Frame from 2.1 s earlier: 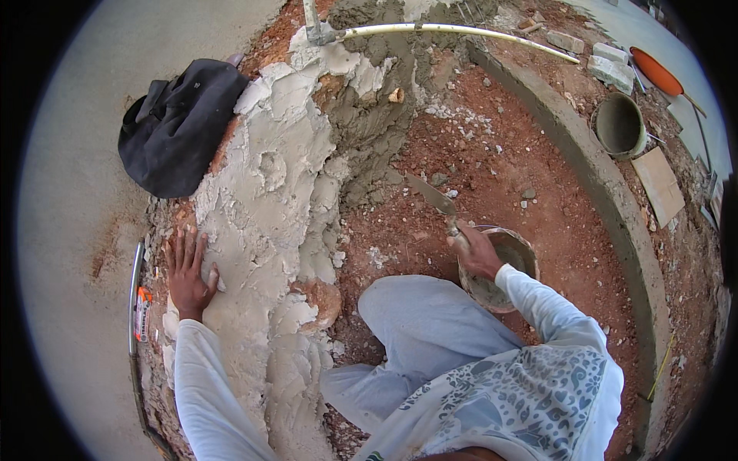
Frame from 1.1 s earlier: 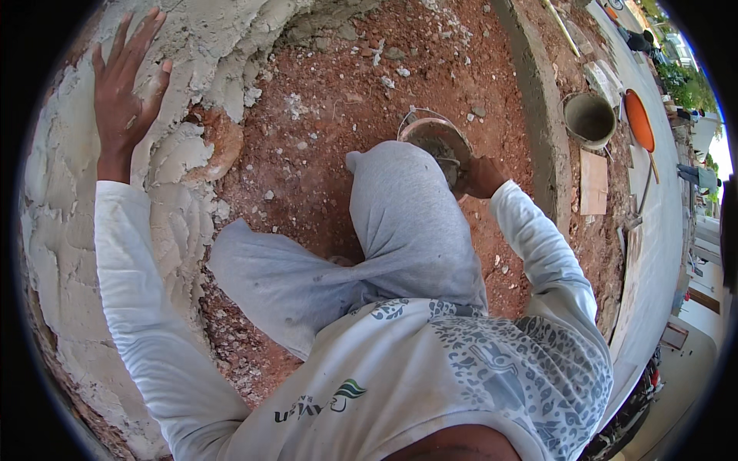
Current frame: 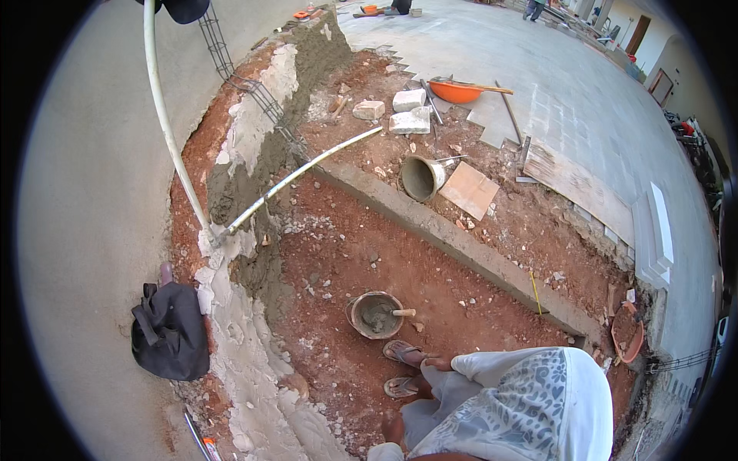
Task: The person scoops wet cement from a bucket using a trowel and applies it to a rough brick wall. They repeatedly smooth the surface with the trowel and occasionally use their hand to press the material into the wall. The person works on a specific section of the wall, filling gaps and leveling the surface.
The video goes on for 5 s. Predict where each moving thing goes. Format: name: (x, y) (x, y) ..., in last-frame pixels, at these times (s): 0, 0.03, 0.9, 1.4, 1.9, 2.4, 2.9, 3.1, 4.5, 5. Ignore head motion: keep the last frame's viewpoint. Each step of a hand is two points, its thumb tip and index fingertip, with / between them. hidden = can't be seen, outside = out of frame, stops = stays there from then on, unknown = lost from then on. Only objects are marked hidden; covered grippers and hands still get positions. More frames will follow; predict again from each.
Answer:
left hand: (387, 409)/(388, 405) (401, 411)/(405, 407) (343, 394)/(343, 394) (375, 173)/(385, 181) (464, 162)/(450, 159) (434, 269)/(426, 275) (395, 383)/(402, 380) (396, 424)/(392, 418) (396, 460)/(401, 457) (351, 345)/(352, 341)
right hand: (419, 359)/(417, 357) (412, 362)/(407, 362) (531, 311)/(529, 311) (469, 216)/(458, 216) (435, 154)/(418, 165) (488, 228)/(480, 236) (468, 289)/(463, 302) (492, 276)/(496, 266) (416, 354)/(416, 354) (405, 308)/(408, 304)

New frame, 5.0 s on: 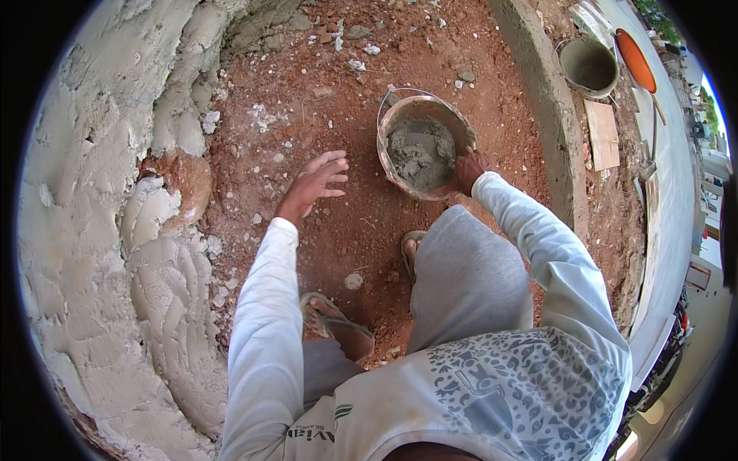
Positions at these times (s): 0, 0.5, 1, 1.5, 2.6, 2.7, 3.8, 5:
metal trowel with wooden handle: (454, 160) (413, 149) (447, 141) (421, 166) (401, 175) (392, 171) (386, 186) outside
orange mortar bucket with wire handle: (426, 146) (422, 147) (365, 177) (363, 173) (396, 186) (388, 182) (331, 191) (252, 273)
left hand: (339, 160)/(341, 157) (374, 142)/(382, 134) (319, 151)/(315, 151) (317, 153)/(324, 142) (356, 148)/(357, 135) (350, 147)/(351, 133) (294, 192)/(294, 186) (203, 343)/(181, 328)
right hand: (460, 171)/(464, 169) (440, 153)/(440, 143) (473, 167)/(472, 148) (443, 183)/(435, 168) (403, 183)/(403, 171) (396, 189)/(395, 177) (418, 215)/(409, 210) (278, 4)/(313, 0)

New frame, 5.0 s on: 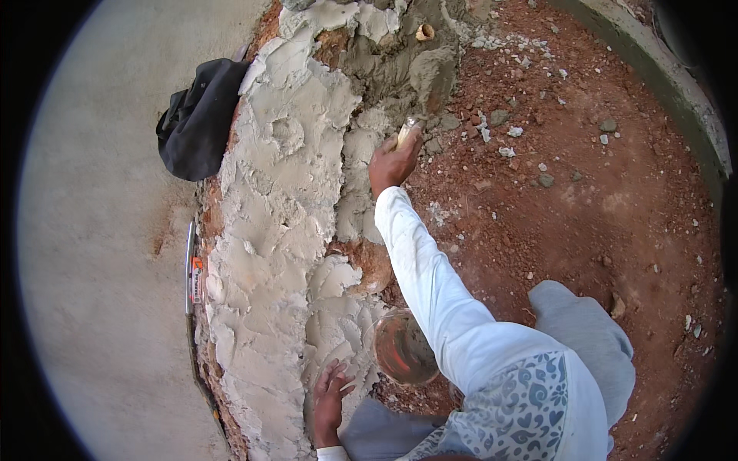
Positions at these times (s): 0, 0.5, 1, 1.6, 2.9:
metal trowel with wooden handle: (423, 100) (365, 311) (426, 315) (459, 351) (403, 314)
orange mortar bucket with wire handle: (407, 347) (416, 358) (439, 326) (447, 326) (425, 340)
left hand: (342, 378)/(335, 365) (384, 366)/(393, 360) (394, 331)/(403, 326) (403, 328)/(409, 317) (382, 351)/(390, 339)
right hand: (391, 139)/(416, 126) (384, 335)/(378, 313) (446, 329)/(447, 324) (459, 360)/(463, 342) (421, 328)/(415, 328)

